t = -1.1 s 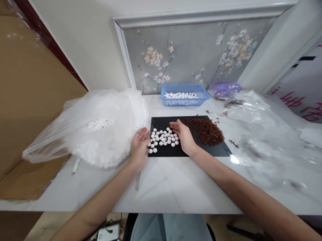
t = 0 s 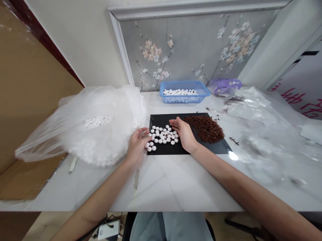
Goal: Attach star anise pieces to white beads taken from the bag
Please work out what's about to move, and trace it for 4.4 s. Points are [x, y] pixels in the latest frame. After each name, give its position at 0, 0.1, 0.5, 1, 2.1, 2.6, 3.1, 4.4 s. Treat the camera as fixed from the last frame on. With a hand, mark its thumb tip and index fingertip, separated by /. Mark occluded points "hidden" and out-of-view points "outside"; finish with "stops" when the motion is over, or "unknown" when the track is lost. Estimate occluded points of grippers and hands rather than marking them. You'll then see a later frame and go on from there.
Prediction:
large handful of white beads: [165, 135] [165, 135] [165, 136] [162, 138] [171, 93] hidden hidden hidden
left hand: [152, 137]/[148, 130] [152, 137]/[148, 130] [170, 150]/[158, 126] [155, 126]/[156, 123] [166, 89]/[169, 89] [161, 67]/[164, 69] [162, 127]/[155, 116] [151, 111]/[156, 110]
right hand: [177, 117]/[171, 122] [177, 117]/[170, 122] [177, 117]/[170, 122] [172, 122]/[167, 122] [172, 90]/[169, 93] [202, 66]/[193, 78] [178, 105]/[180, 107] [179, 112]/[175, 113]

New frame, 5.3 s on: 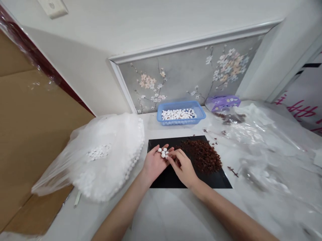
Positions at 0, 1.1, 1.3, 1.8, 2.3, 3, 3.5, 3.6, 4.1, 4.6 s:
small handful of white beads: [164, 153] [165, 153] [164, 121] hidden hidden hidden hidden hidden hidden hidden
plastic bag of white beads: [101, 157] [101, 157] [101, 157] [101, 157] [101, 157] [101, 157] [109, 156] [112, 156] [115, 157] [116, 156]
left hand: [161, 147]/[167, 145] [160, 145]/[168, 143] [158, 116]/[166, 115] [152, 95]/[162, 98] unknown
right hand: [169, 158]/[166, 157] [174, 153]/[171, 150] [177, 149]/[175, 148] [174, 150]/[172, 148] [173, 155]/[172, 154] [182, 152]/[182, 153] [179, 155]/[178, 156] [179, 156]/[180, 155] [179, 157]/[179, 156] [163, 172]/[161, 174]

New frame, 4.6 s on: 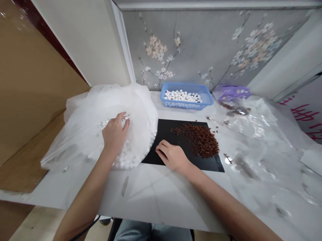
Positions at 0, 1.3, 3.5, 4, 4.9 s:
white bead: [124, 122] [167, 143] [167, 138] [167, 135] [167, 135]
left hand: [128, 120]/[125, 113] [165, 143]/[168, 143] unknown
right hand: [159, 150]/[156, 152] [170, 146]/[170, 141] [169, 141]/[166, 138] [168, 141]/[166, 134] [188, 134]/[186, 134]

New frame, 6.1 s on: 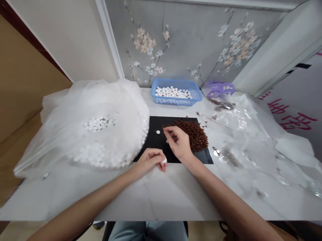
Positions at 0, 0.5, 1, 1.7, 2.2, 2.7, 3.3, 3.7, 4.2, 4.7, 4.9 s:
white bead: [165, 161] [159, 140] [158, 139] [156, 138] [156, 139] [156, 139] [157, 140] [157, 138] [156, 139] [155, 139] [154, 142]
brown star anise piece: [164, 129] [162, 132] [160, 137] [159, 137] [158, 138] [158, 138] [158, 139] [158, 139] hidden hidden hidden
left hand: [167, 158]/[165, 165] [160, 143]/[159, 141] [158, 141]/[159, 137] [157, 139]/[158, 136] [156, 140]/[158, 136] [155, 141]/[157, 135] [156, 141]/[158, 137] [155, 139]/[158, 138] [155, 140]/[158, 139] [156, 140]/[157, 137] [157, 142]/[157, 135]
right hand: [167, 133]/[163, 132] [165, 132]/[163, 131] [161, 138]/[162, 138] [161, 137]/[162, 136] [161, 139]/[160, 139] [160, 139]/[160, 140] [160, 139]/[160, 140] [160, 143]/[159, 138] [159, 143]/[156, 141] [174, 129]/[171, 128] [174, 130]/[170, 128]

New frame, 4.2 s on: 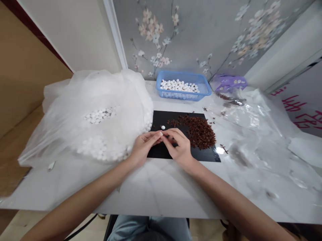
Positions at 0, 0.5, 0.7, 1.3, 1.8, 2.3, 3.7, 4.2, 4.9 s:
white bead: hidden hidden hidden hidden hidden [102, 109] [161, 136] [160, 135] [156, 131]
brown star anise piece: hidden hidden hidden hidden hidden [173, 123] [163, 134] [162, 135] hidden
left hand: [160, 135]/[163, 134] [161, 134]/[162, 132] [161, 137]/[161, 130] [105, 119]/[104, 117] [106, 121]/[106, 121] [109, 111]/[108, 106] [160, 135]/[163, 135] [159, 135]/[163, 135] [157, 132]/[158, 131]
right hand: [164, 138]/[161, 136] [180, 124]/[177, 123] [179, 125]/[175, 123] [177, 126]/[176, 126] [180, 124]/[178, 124] [177, 126]/[175, 123] [166, 136]/[163, 135] [163, 138]/[160, 134] [176, 127]/[173, 123]

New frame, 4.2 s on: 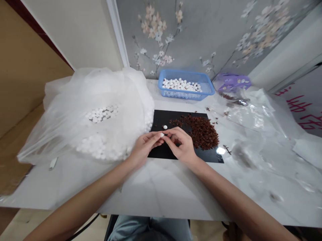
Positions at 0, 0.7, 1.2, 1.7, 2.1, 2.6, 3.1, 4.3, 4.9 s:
white bead: [162, 135] [158, 131] [160, 128] stops
white bead: hidden hidden hidden hidden hidden hidden [149, 126] [163, 136] [161, 137]
brown star anise piece: hidden hidden hidden hidden [177, 123] [173, 125] [171, 127] [165, 135] hidden
left hand: [162, 134]/[165, 134] [159, 132]/[160, 131] [149, 128]/[151, 120] [108, 118]/[109, 116] [110, 118]/[111, 118] [111, 120]/[104, 122] [148, 129]/[149, 124] [164, 139]/[165, 137] [162, 139]/[164, 138]
right hand: [166, 138]/[163, 134] [179, 126]/[175, 122] [182, 126]/[181, 127] [183, 126]/[180, 124] [180, 127]/[177, 124] [177, 127]/[174, 127] [174, 130]/[173, 130] [166, 141]/[165, 136] [164, 141]/[162, 138]

